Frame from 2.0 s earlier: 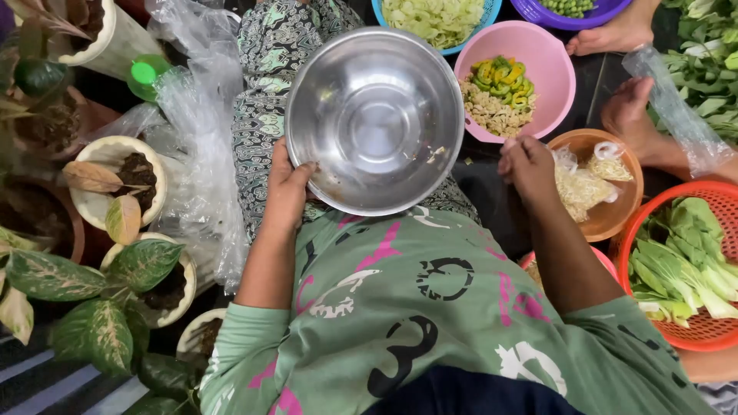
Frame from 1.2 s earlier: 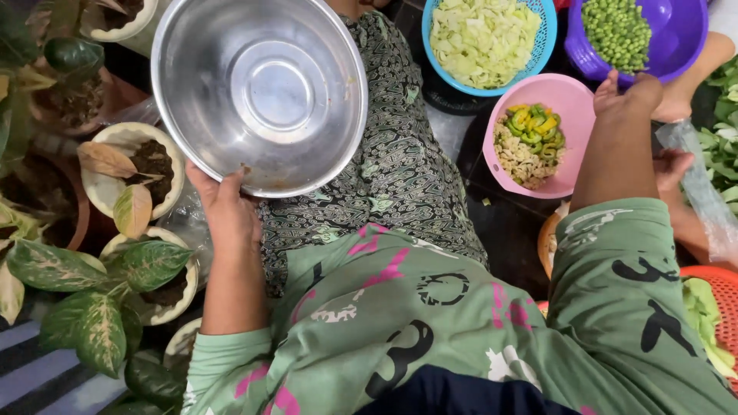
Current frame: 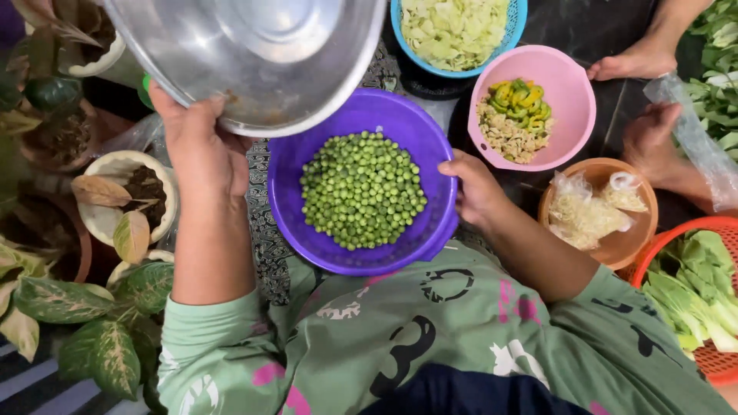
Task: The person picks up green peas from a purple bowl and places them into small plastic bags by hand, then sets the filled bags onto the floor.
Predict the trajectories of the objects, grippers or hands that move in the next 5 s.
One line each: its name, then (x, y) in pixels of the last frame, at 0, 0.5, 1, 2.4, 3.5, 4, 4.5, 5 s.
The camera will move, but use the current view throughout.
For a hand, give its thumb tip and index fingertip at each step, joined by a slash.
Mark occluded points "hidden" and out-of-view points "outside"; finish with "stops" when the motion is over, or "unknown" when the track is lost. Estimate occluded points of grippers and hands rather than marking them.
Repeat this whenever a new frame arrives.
stainless steel bowl: (251, 40) (441, 68) (651, 11) (583, 40) stops
small clear plastic bag: hidden hidden hidden (173, 142) (387, 153) (367, 160) (422, 210) (392, 174)
left hand: (215, 104)/(173, 58) (361, 127)/(332, 64) (178, 152)/(170, 134) (163, 160)/(182, 156) (414, 213)/(368, 167) (407, 215)/(418, 226) (393, 190)/(397, 217) (378, 171)/(390, 191)
right hand: (438, 170)/(434, 168) (501, 118)/(499, 108) (640, 35)/(651, 30) (578, 11)/(568, 5) (411, 183)/(414, 185) (440, 175)/(434, 190) (454, 231)/(454, 230) (435, 221)/(440, 193)

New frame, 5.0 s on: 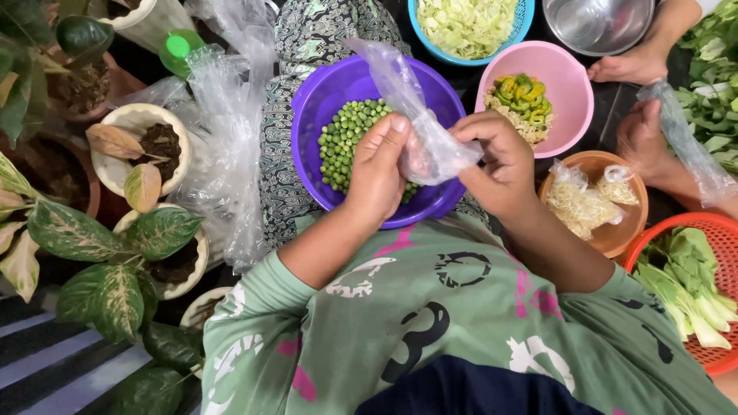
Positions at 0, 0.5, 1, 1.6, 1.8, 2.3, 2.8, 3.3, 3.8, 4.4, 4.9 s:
small clear plastic bag: (415, 119) (449, 107) (438, 94) (414, 124) (416, 135) (345, 105) (350, 113) (388, 125) (381, 122) (365, 122) (370, 123)
handful of green peas: hidden hidden hidden hidden hidden hidden (410, 131) (408, 88) hidden hidden hidden
left hand: (401, 118)/(410, 139) (457, 167)/(418, 101) (407, 142)/(414, 115) (440, 183)/(399, 57) (420, 163)/(407, 88) (353, 129)/(312, 58) (349, 138)/(334, 85) (387, 147)/(382, 102) (389, 140)/(374, 102) (376, 143)/(348, 93) (382, 140)/(353, 91)
right hand: (453, 162)/(459, 137) (481, 112)/(503, 121) (452, 130)/(456, 133) (443, 117)/(466, 134) (422, 128)/(433, 145) (387, 187)/(368, 140) (392, 115)/(396, 112) (416, 50)/(423, 44) (414, 79)/(421, 91) (390, 177)/(384, 160) (413, 105)/(411, 125)

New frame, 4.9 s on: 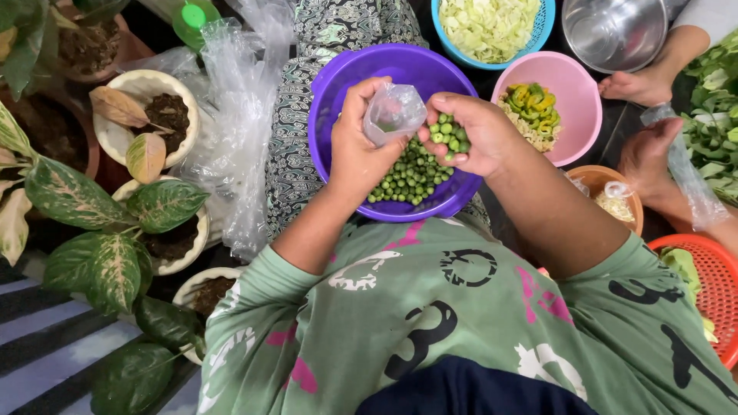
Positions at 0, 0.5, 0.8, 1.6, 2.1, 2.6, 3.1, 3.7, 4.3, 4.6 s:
small clear plastic bag: (393, 114) (410, 125) (409, 121) (364, 98) (395, 113) (377, 107) (440, 99) (515, 151) (461, 116) (453, 163)
handful of green peas: (449, 134) (447, 78) (415, 121) hidden hidden hidden hidden hidden hidden hidden
left hand: (403, 132)/(381, 79) (419, 144)/(414, 97) (422, 142)/(409, 95) (383, 94)/(367, 67) (414, 133)/(396, 81) (404, 123)/(379, 74) (422, 86)/(396, 13) (492, 186)/(490, 185) (427, 78)/(429, 77) (474, 108)/(474, 114)
right hand: (437, 101)/(431, 120) (469, 26)/(455, 49) (461, 47)/(456, 82) (400, 189)/(396, 158) (438, 87)/(432, 86) (440, 100)/(425, 98) (406, 106)/(407, 88) (630, 33)/(584, 55) (451, 171)/(440, 186) (456, 152)/(438, 141)

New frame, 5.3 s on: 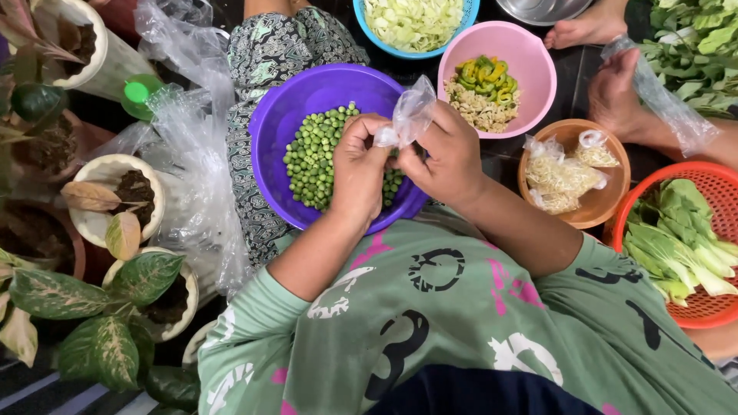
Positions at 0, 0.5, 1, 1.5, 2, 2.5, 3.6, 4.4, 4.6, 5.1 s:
small clear plastic bag: (405, 124) (432, 169) (567, 133) (561, 148) (553, 157) (541, 172) stops
small clear plastic bag: hidden hidden hidden hidden (167, 172) (372, 119) (322, 117) (342, 107) (301, 128) (379, 176)
left hand: (390, 128)/(391, 134) (436, 179)/(430, 189) (302, 129)/(296, 113) (215, 182)/(192, 174) (152, 184)/(161, 178) (328, 197)/(341, 207) (338, 175)/(323, 193) (336, 158)/(341, 154) (358, 178)/(370, 187) (350, 164)/(359, 194)
right hand: (406, 134)/(404, 133) (437, 163)/(437, 169) (591, 122)/(590, 117) (582, 126)/(584, 126) (540, 113)/(543, 115) (422, 100)/(349, 130) (360, 149)/(345, 142) (379, 127)/(370, 131) (379, 132)/(368, 149) (407, 192)/(403, 203)

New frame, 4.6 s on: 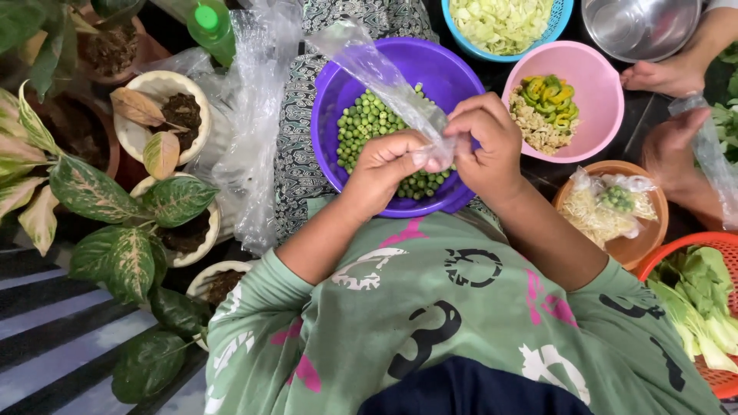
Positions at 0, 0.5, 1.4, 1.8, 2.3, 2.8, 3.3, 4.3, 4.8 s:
small clear plastic bag: (386, 92) (444, 162) (416, 124) (406, 129) (426, 99) (445, 108) (434, 85) (440, 107) (443, 118)
left hand: (429, 158)/(436, 170) (419, 142)/(418, 175) (391, 114)/(399, 140) (402, 132)/(407, 159) (436, 158)/(427, 125) (409, 135)/(415, 117) (393, 120)/(392, 124) (429, 164)/(441, 157) (441, 160)/(439, 161)
right hand: (461, 118)/(445, 131) (467, 186)/(459, 196) (444, 157)/(451, 132) (445, 139)/(450, 148) (454, 132)/(468, 153) (434, 146)/(453, 167) (446, 133)/(463, 137) (450, 129)/(453, 116) (488, 91)/(487, 88)

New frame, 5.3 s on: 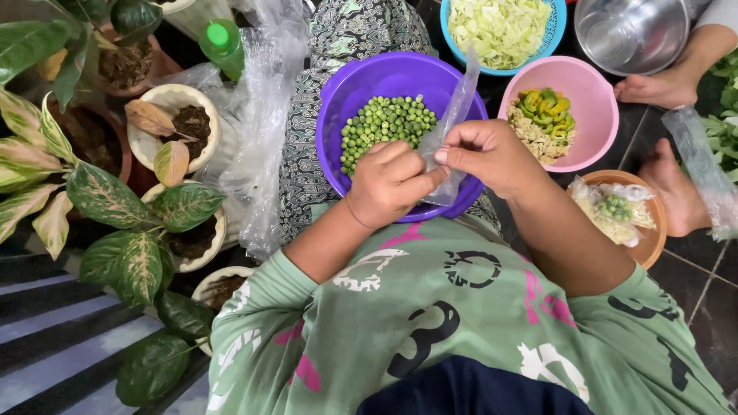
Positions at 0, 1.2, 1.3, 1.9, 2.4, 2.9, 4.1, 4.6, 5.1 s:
small clear plastic bag: (452, 133) (420, 107) (417, 118) (420, 123) (385, 100) (366, 98) (408, 126) (394, 128) (381, 146)
left hand: (439, 175)/(444, 174) (414, 134)/(407, 133) (410, 146)/(413, 126) (425, 141)/(410, 81) (397, 127)/(363, 62) (386, 118)/(353, 67) (430, 148)/(407, 98) (415, 161)/(388, 88) (372, 117)/(368, 115)
right hand: (433, 155)/(443, 162) (438, 153)/(441, 131) (436, 138)/(442, 131) (438, 103)/(441, 109) (461, 86)/(443, 79) (413, 177)/(398, 172) (447, 52)/(438, 67) (435, 90)/(424, 93) (398, 195)/(406, 154)

